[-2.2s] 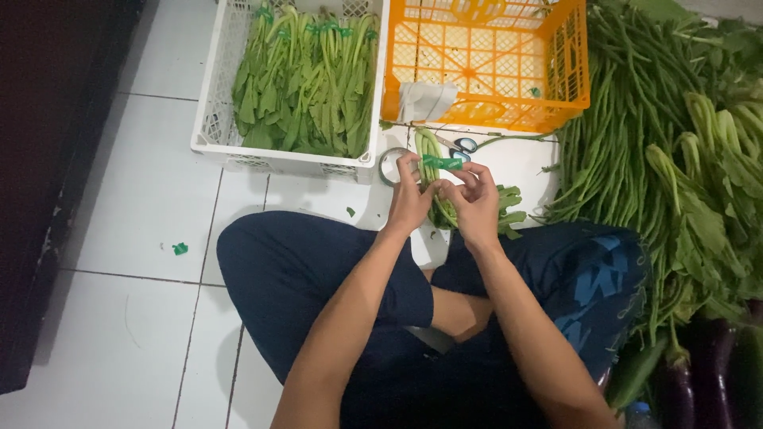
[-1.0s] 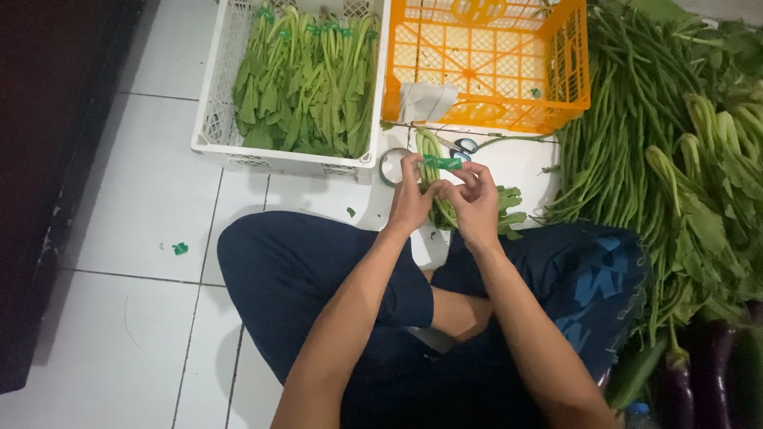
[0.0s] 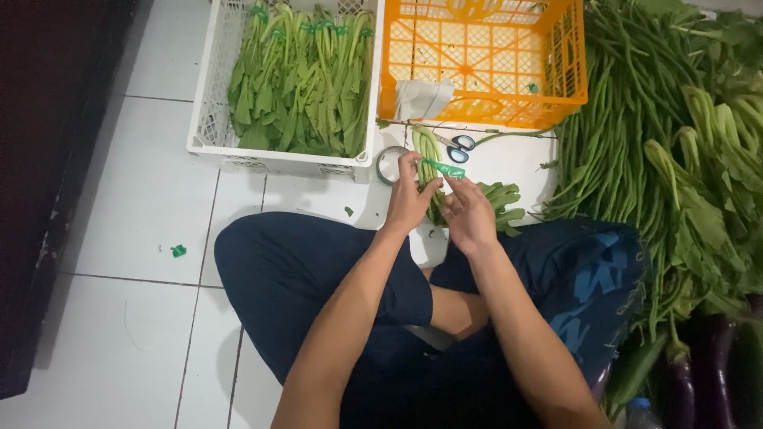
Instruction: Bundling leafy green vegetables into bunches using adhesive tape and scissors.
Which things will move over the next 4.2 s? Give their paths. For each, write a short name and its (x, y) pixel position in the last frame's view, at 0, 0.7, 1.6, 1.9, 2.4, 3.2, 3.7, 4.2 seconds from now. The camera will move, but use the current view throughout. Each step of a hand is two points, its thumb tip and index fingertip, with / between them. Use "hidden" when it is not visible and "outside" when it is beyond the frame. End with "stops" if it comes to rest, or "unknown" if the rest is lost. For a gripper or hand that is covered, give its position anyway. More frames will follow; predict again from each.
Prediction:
right hand: (454, 180)/(459, 176) (462, 168)/(469, 167) (464, 175)/(464, 181) (471, 168)/(475, 171) (471, 163)/(478, 163) (470, 179)/(476, 184) (468, 174)/(474, 175) (459, 173)/(464, 169)

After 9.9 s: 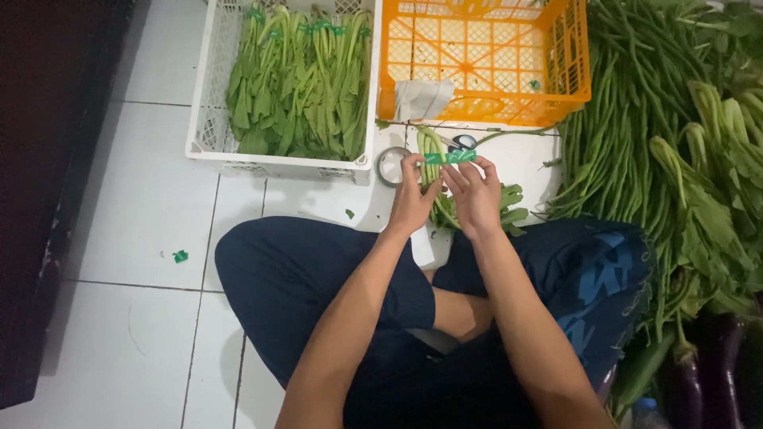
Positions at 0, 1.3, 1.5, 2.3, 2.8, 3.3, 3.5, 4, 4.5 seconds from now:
left hand: (438, 180)/(423, 158) (434, 176)/(423, 158) (434, 177)/(422, 157) (430, 177)/(416, 156) (429, 184)/(415, 159) (423, 185)/(410, 157) (426, 188)/(417, 159) (426, 194)/(417, 164) (425, 194)/(416, 163)
right hand: (462, 163)/(472, 158) (462, 163)/(469, 156) (461, 163)/(468, 157) (457, 166)/(465, 156) (454, 167)/(462, 157) (454, 165)/(456, 166) stops

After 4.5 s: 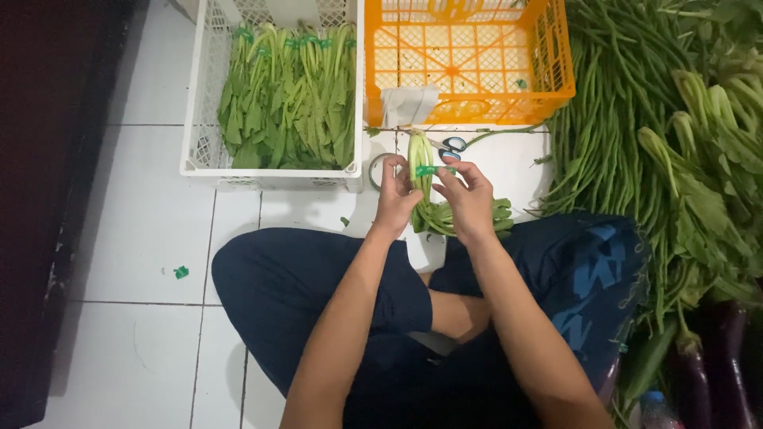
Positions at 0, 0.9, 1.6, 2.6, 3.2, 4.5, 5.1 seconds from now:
bunch of leafy greens: (429, 206) (429, 206) (430, 207) (434, 208) (436, 208) (428, 195) (449, 186)
strip of green tape: (433, 170) (434, 165) (436, 169) (428, 174) (429, 175) (422, 157) (458, 152)
left hand: (418, 196)/(406, 165) (418, 196)/(406, 167) (420, 198)/(409, 169) (419, 200)/(412, 170) (424, 198)/(415, 173) (422, 180)/(404, 162) (434, 185)/(429, 148)
right hand: (441, 169)/(444, 170) (432, 175)/(456, 157) (446, 178)/(449, 151) (440, 170)/(446, 160) (437, 167)/(440, 162) (416, 179)/(427, 148) (457, 177)/(450, 156)

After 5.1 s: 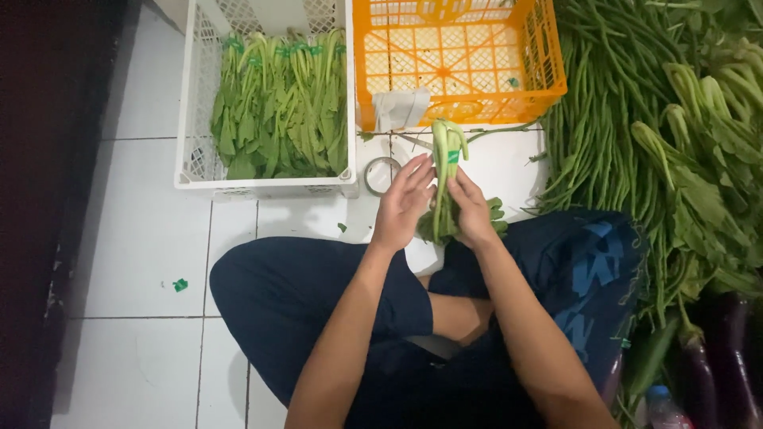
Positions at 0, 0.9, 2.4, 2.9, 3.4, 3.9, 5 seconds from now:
bunch of leafy greens: (446, 191) (446, 203) (466, 162) (382, 177) (341, 165) (338, 135) (370, 123)
strip of green tape: (453, 156) (446, 164) (489, 118) (398, 88) (337, 82) (346, 34) (366, 39)
left hand: (431, 191)/(424, 154) (431, 186)/(439, 163) (474, 225)/(438, 160) (388, 193)/(366, 143) (339, 157)/(336, 144) (334, 112)/(340, 111) (273, 105)/(255, 109)
right hand: (453, 181)/(445, 161) (456, 184)/(434, 174) (475, 145)/(492, 128) (393, 130)/(412, 111) (423, 147)/(432, 135) (372, 88)/(363, 87) (367, 92)/(367, 93)

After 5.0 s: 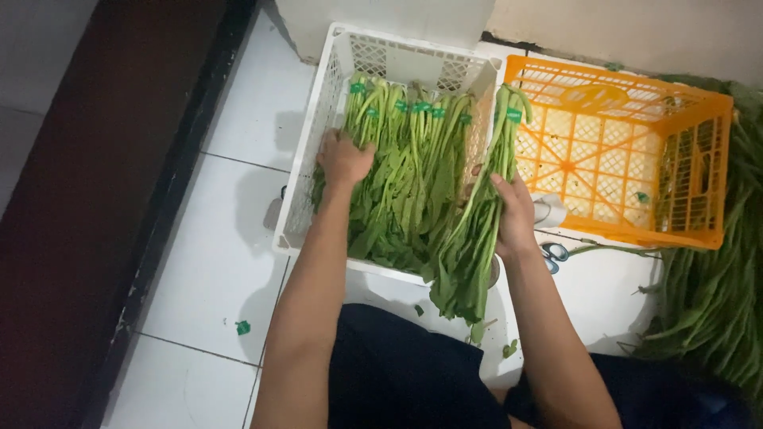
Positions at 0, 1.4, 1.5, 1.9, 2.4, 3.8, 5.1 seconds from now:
bunch of leafy greens: (486, 205) (470, 164) (443, 159) (398, 164) (371, 158) (342, 158) (339, 168)
strip of green tape: (513, 114) (485, 23) (476, 24) (416, 46) (397, 67) (353, 87) hidden
left hand: (371, 142)/(347, 136) (399, 157)/(354, 122) (398, 156)/(353, 122) (385, 155)/(349, 126) (358, 134)/(367, 116) (251, 194)/(201, 169) (402, 161)/(363, 143)
right hand: (497, 174)/(490, 168) (506, 112)/(459, 87) (459, 112)/(433, 91) (399, 111)/(381, 104) (383, 108)/(364, 93) (326, 128)/(352, 108) (371, 135)/(352, 108)

